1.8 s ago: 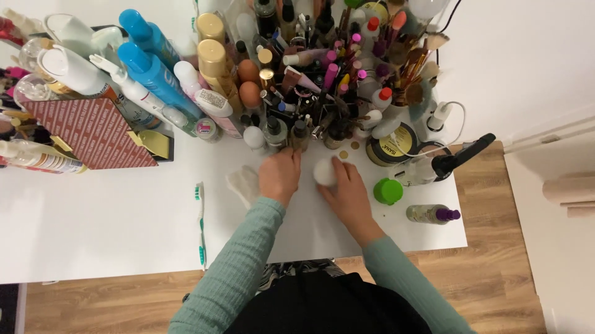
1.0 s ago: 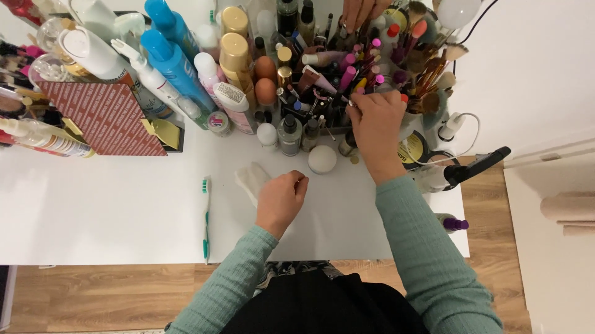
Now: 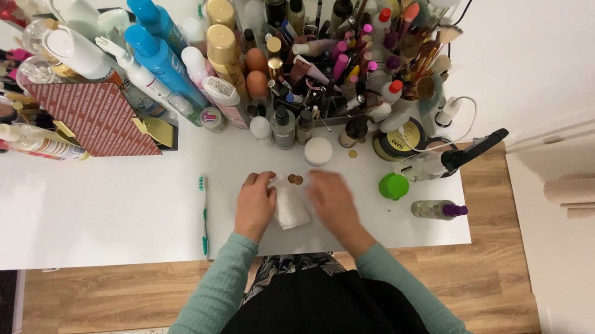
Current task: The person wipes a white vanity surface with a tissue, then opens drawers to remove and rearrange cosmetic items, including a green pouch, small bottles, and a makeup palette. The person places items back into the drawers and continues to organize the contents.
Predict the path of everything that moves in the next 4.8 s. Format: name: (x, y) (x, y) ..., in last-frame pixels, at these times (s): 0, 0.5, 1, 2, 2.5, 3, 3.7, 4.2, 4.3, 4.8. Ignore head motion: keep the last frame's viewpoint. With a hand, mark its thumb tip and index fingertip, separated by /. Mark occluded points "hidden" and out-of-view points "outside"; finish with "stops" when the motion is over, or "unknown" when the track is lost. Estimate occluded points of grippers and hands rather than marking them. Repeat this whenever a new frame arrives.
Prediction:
white tissue: (289, 205) (259, 197) (259, 197) (259, 197) (259, 197) (259, 197) (352, 159) (366, 193) (368, 200) (383, 234)
green plastic container: (393, 186) (393, 186) (393, 186) (393, 186) (393, 186) (393, 186) (393, 186) (393, 186) (393, 186) (374, 177)
gold coin: (352, 154) (333, 173) (316, 189) hidden hidden hidden hidden (266, 163) stops
left hand: (271, 189)/(272, 176) (298, 186)/(302, 180) (289, 187)/(289, 190) (309, 188)/(310, 191) (277, 183)/(273, 181) (261, 159)/(260, 158) (267, 160)/(266, 159) (354, 179)/(352, 175) (382, 190)/(382, 179) (387, 193)/(381, 167)
right hand: (308, 189)/(309, 176) (344, 177)/(339, 166) (323, 193)/(323, 191) (332, 206)/(337, 203) (290, 175)/(290, 171) (268, 155)/(272, 157) (363, 177)/(360, 155) (343, 188)/(344, 170) (338, 220)/(335, 206) (395, 246)/(387, 234)

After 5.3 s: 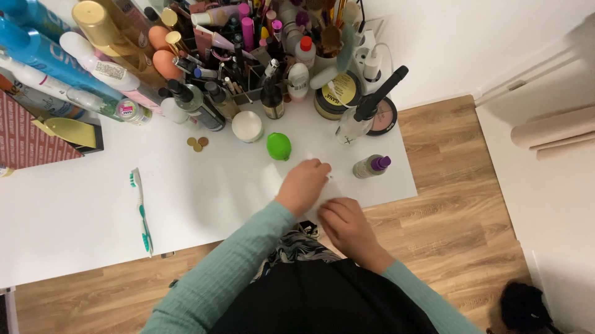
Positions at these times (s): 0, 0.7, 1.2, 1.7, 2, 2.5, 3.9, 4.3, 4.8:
white tissue: (325, 198) (284, 196) (284, 196) (284, 196) (284, 196) (284, 196) (309, 154) (222, 207) (141, 188)
round white cream jar: (247, 126) (247, 126) (245, 123) (236, 131) (234, 138) stops
clear spray bottle with purple cap: (370, 166) (367, 164) (266, 114) (250, 106) (242, 98) stops
stool with grey cushion: hidden hidden hidden hidden hidden hidden (188, 331) (206, 323) (208, 322)
left hand: (325, 177)/(326, 173) (323, 175)/(320, 184) (249, 146)/(245, 141) (232, 155)/(229, 145) (174, 151)/(171, 150) (108, 114)/(103, 117) (198, 284)/(200, 282) (193, 321)/(173, 328) unknown
right hand: (318, 217)/(317, 212) (346, 171)/(369, 160) (241, 120)/(253, 97) (233, 113)/(249, 97) (239, 113)/(249, 106) (255, 130)/(257, 125) (307, 165)/(313, 146) (224, 219)/(216, 200) (138, 199)/(128, 183)

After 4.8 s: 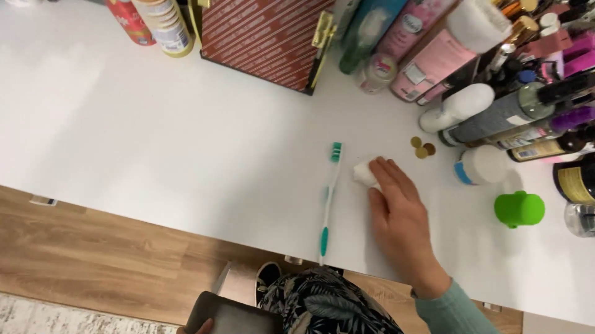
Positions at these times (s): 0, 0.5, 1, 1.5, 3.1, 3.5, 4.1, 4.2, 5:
white tissue: (365, 173) (360, 178) (267, 313) (262, 327) (276, 257) (352, 277) (432, 281) (432, 282) (427, 298)
white drawer of hairbrushes: hidden hidden hidden hidden hidden hidden (406, 294) (406, 294) (400, 280)
right hand: (374, 189)/(374, 163) (369, 192)/(359, 171) outside/(247, 303) outside/(248, 321) (274, 270)/(274, 253) (349, 279)/(362, 273) (423, 284)/(427, 283) (424, 287)/(428, 286) (419, 299)/(431, 297)

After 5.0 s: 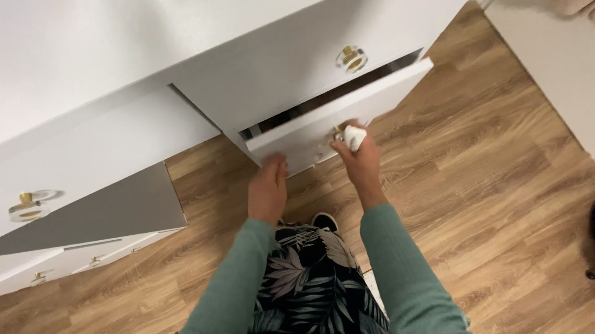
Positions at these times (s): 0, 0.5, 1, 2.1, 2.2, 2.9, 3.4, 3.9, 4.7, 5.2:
white tissue: (354, 137) (331, 148) (353, 191) (331, 149) (336, 157) (335, 189) (347, 214) (362, 242) (373, 207) (408, 131)
white drawer with crystal knob: (339, 122) (326, 117) stops
white drawer of hairbrushes: (325, 146) (329, 143) (348, 175) (321, 147) (322, 143) stops
white drawer of cosmetics: (316, 162) (316, 162) (316, 162) (316, 162) (316, 162) (331, 168) (337, 182) (340, 196) stops
left hand: (283, 167)/(283, 157) (265, 145)/(270, 142) (322, 196)/(316, 188) (298, 170)/(294, 167) (297, 165)/(293, 163) (296, 175)/(296, 172) (344, 205)/(334, 199) (312, 178)/(312, 174) (332, 184)/(335, 186) (324, 204)/(329, 203)
right hand: (331, 144)/(346, 131) (320, 151)/(327, 149) (338, 189)/(346, 193) (318, 150)/(327, 143) (322, 159)/(334, 148) (331, 190)/(337, 182) (344, 215)/(350, 205) (356, 244)/(362, 234) (377, 208)/(384, 199) (418, 159)/(430, 143)

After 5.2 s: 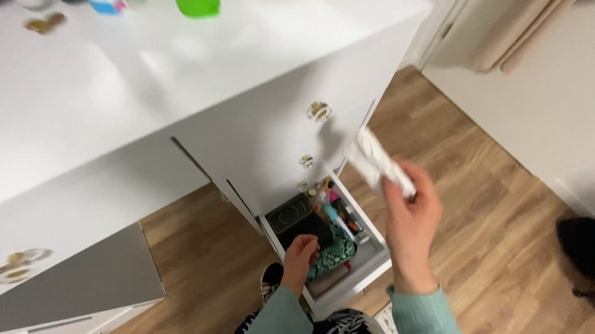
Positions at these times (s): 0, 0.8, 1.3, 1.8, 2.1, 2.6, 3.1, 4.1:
white tissue: (377, 162) (282, 33) (282, 33) (282, 33) (282, 33) hidden hidden hidden
left hand: (313, 241)/(317, 240) (295, 268)/(302, 270) (289, 299)/(296, 301) (288, 285)/(293, 279) (303, 246)/(310, 248) (301, 226)/(301, 229) (351, 257)/(347, 237) (343, 236)/(340, 235)
right hand: (387, 180)/(394, 165) (358, 225)/(348, 208) (381, 276)/(373, 269) (395, 264)/(388, 260) (394, 234)/(393, 229) (381, 217)/(384, 210) (377, 216)/(378, 211) (382, 219)/(382, 215)

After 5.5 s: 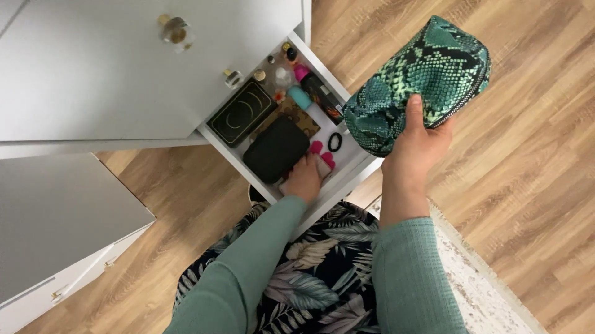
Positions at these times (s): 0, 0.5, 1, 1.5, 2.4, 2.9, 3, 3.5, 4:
green snakeskin pouch: (418, 85) (410, 87) (397, 84) (390, 87) (404, 79) (408, 109) (394, 112) (374, 98) (374, 98)
beige makeup palette: (314, 172) (302, 163) (252, 114) (246, 104) (240, 114) stops
left hand: (317, 175)/(311, 156) (301, 169)/(300, 158) (249, 111)/(243, 94) (247, 120)/(249, 106) (324, 163)/(311, 147) (333, 143)/(322, 137) (329, 140)/(318, 135) (313, 114)/(308, 113) (299, 108)/(300, 105)
right hand: (407, 84)/(444, 84) (396, 85)/(435, 85) (385, 88)/(426, 83) (383, 86)/(420, 81) (402, 80)/(434, 74) (405, 109)/(425, 104) (395, 115)/(411, 112) (412, 86)/(413, 83) (346, 142)/(349, 142)

